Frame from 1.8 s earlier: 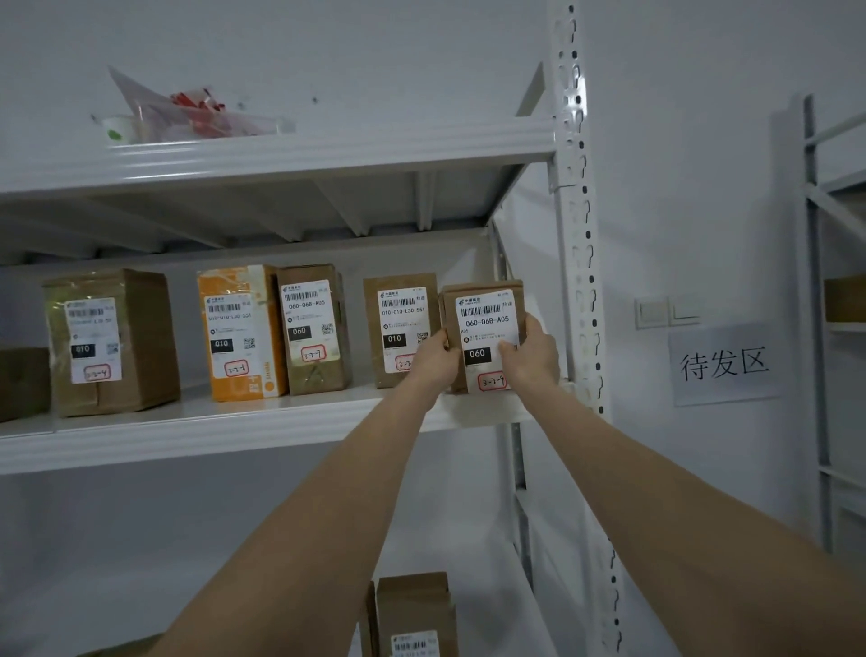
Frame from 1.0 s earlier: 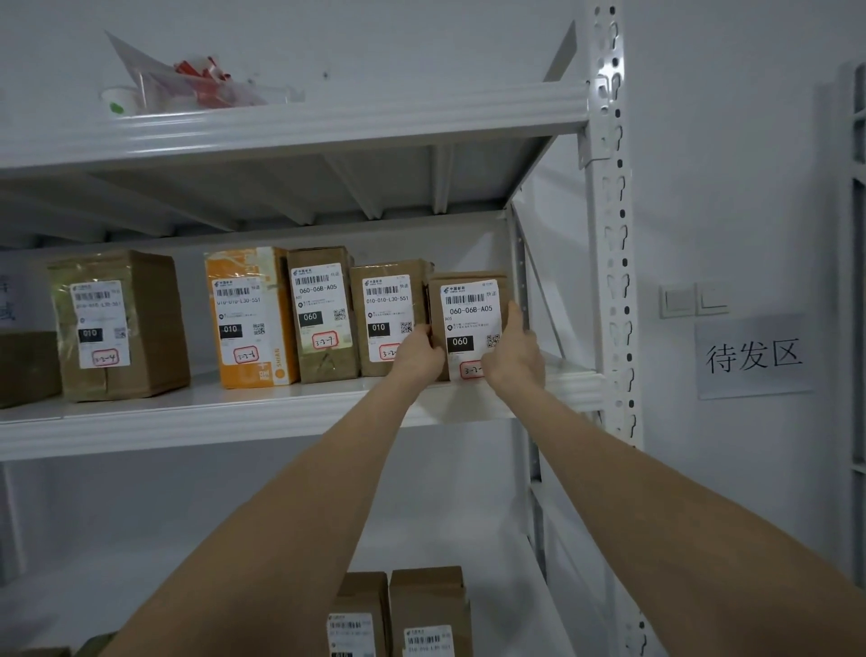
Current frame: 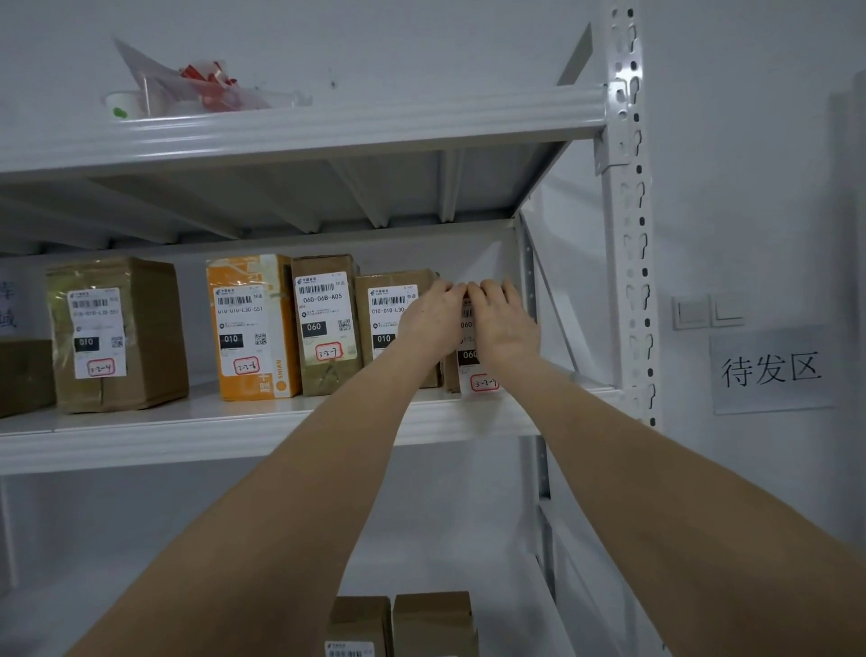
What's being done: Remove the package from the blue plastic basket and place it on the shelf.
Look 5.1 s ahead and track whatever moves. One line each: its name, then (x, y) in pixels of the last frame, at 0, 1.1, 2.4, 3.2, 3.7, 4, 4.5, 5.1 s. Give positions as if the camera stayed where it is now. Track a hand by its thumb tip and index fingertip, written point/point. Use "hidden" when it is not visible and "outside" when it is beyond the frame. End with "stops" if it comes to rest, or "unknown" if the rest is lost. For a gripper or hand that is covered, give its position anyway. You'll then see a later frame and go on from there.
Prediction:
left hand: (452, 318)/(462, 278) (443, 346)/(442, 308) outside outside outside outside outside outside
right hand: (478, 335)/(474, 279) (471, 355)/(465, 287) outside outside outside outside outside outside

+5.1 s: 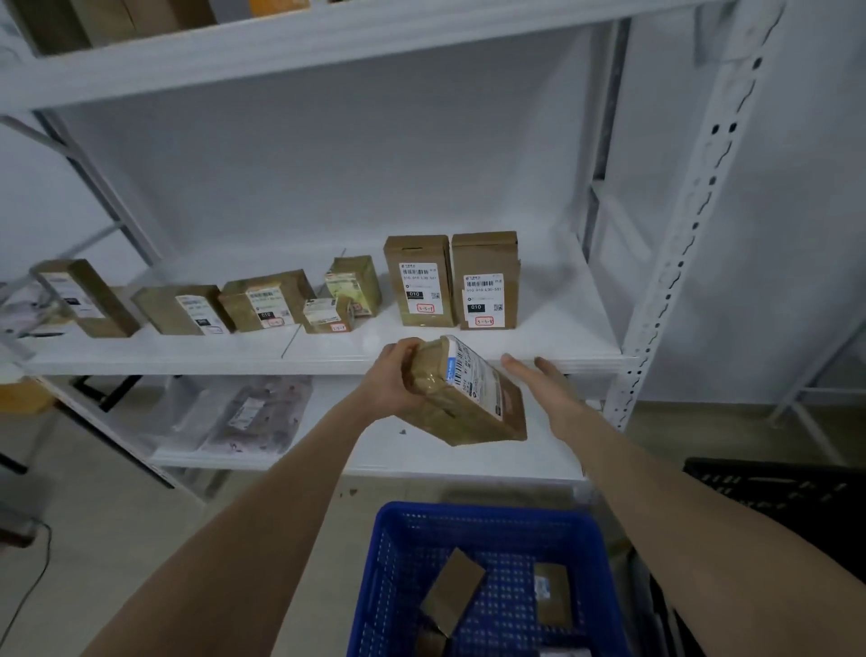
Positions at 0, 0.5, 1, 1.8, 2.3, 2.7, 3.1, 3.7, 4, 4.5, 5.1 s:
tall taped cardboard box: (463, 392) (458, 414) (460, 372) (490, 280) (371, 194) (134, 152) outside outside outside outside outside
left hand: (435, 407)/(422, 346) (426, 369)/(415, 324) (455, 351)/(429, 353) (465, 266)/(463, 279) (371, 199)/(386, 197) (206, 148)/(233, 157) (40, 54)/(94, 78) outside outside outside outside
right hand: (501, 352)/(531, 357) (455, 396)/(465, 380) (471, 338)/(476, 344) (469, 269)/(469, 283) (397, 199)/(404, 210) (226, 162)/(258, 170) (74, 76)/(148, 94) outside outside outside outside

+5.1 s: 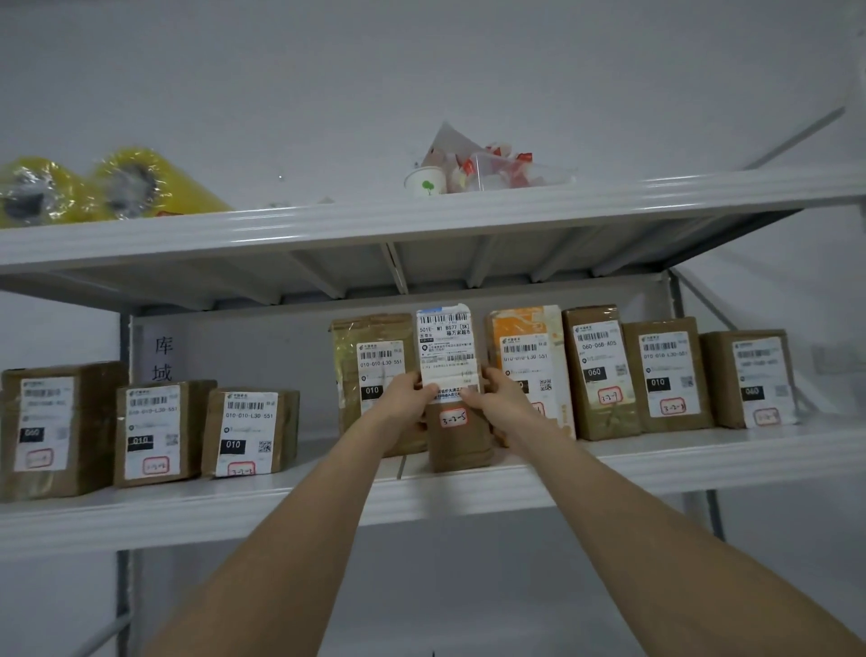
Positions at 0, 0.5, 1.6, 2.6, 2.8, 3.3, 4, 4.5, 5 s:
left hand: (434, 386)/(438, 380) (449, 381)/(439, 352) (435, 344)/(447, 307) (434, 360)/(441, 315) (442, 395)/(445, 348) (533, 603)/(533, 539) outside outside outside
right hand: (460, 392)/(471, 370) (459, 403)/(490, 352) (472, 418)/(450, 358) (481, 421)/(465, 366) (488, 437)/(475, 380) (581, 628)/(568, 540) outside outside unknown

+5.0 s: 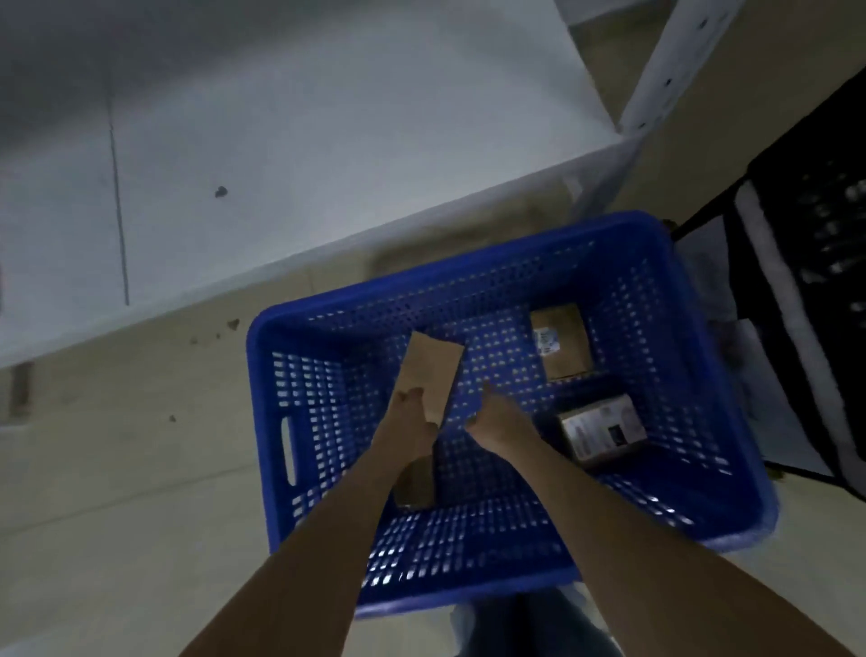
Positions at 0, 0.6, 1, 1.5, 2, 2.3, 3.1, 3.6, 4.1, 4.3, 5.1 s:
flat long box with 060 label: (426, 375) (432, 387) (436, 374) (367, 278) hidden hidden hidden hidden hidden hidden hidden
left hand: (431, 421)/(418, 385) (419, 400)/(403, 387) (409, 409)/(394, 371) (97, 289)/(152, 152) unknown
right hand: (467, 419)/(485, 379) (437, 403)/(443, 395) (483, 340)/(466, 375) (405, 186)/(423, 282) unknown

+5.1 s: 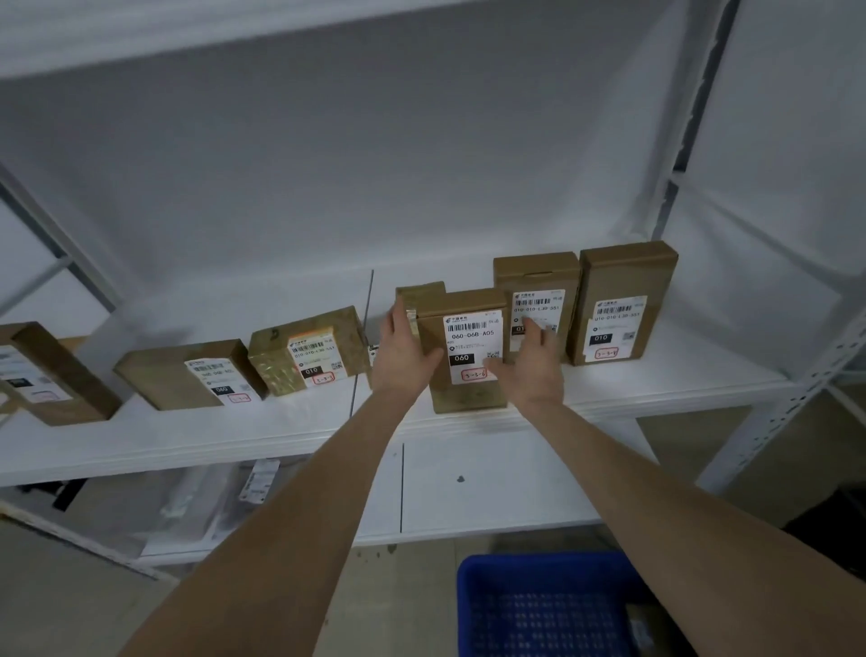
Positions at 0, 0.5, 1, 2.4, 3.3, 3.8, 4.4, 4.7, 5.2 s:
flat long box with 060 label: (465, 351) (465, 351) (460, 342) (468, 332) stops
small flat box with 010 label: (649, 630) (649, 630) (649, 630) (649, 630) (649, 630) (649, 630) (651, 630) (624, 647) (629, 623)
left hand: (441, 349)/(401, 297) (443, 334)/(446, 286) (435, 333)/(441, 288) (491, 440)/(509, 395) outside/(665, 635) outside/(623, 653) outside/(599, 656) (592, 656)/(575, 646) (574, 589)/(553, 586)
right hand: (485, 360)/(522, 320) (483, 341)/(464, 292) (476, 323)/(464, 293) (556, 444)/(546, 382) outside/(705, 616) outside/(678, 645) (624, 650)/(664, 635) (619, 647)/(618, 652) (661, 627)/(626, 642)

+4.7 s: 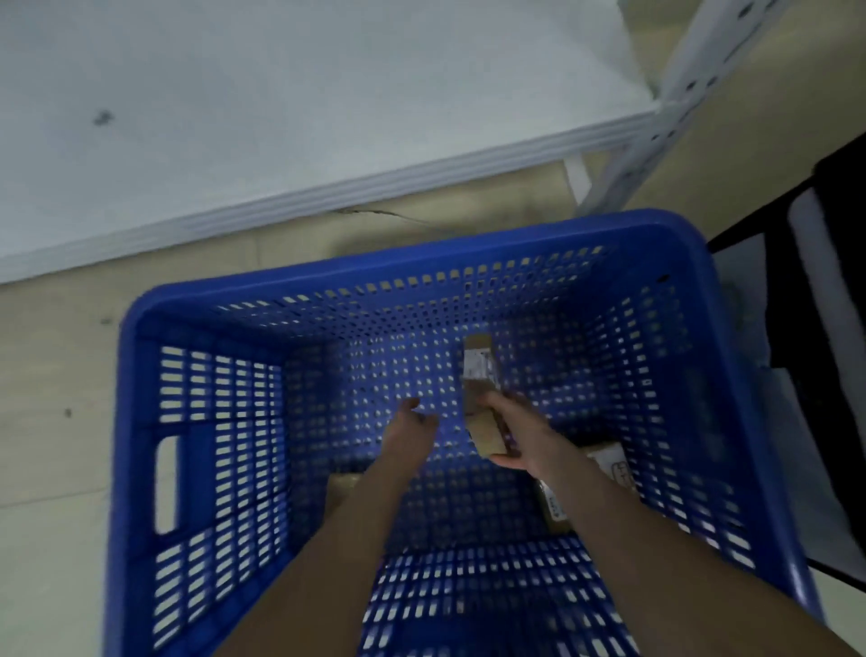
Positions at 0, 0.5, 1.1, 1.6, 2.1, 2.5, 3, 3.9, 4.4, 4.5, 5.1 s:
small flat box with 010 label: (484, 396) (368, 407) hidden hidden hidden hidden hidden hidden hidden hidden hidden
left hand: (431, 415)/(413, 401) (156, 317)/(171, 320) unknown
right hand: (476, 397)/(478, 400) (494, 404)/(367, 460) unknown

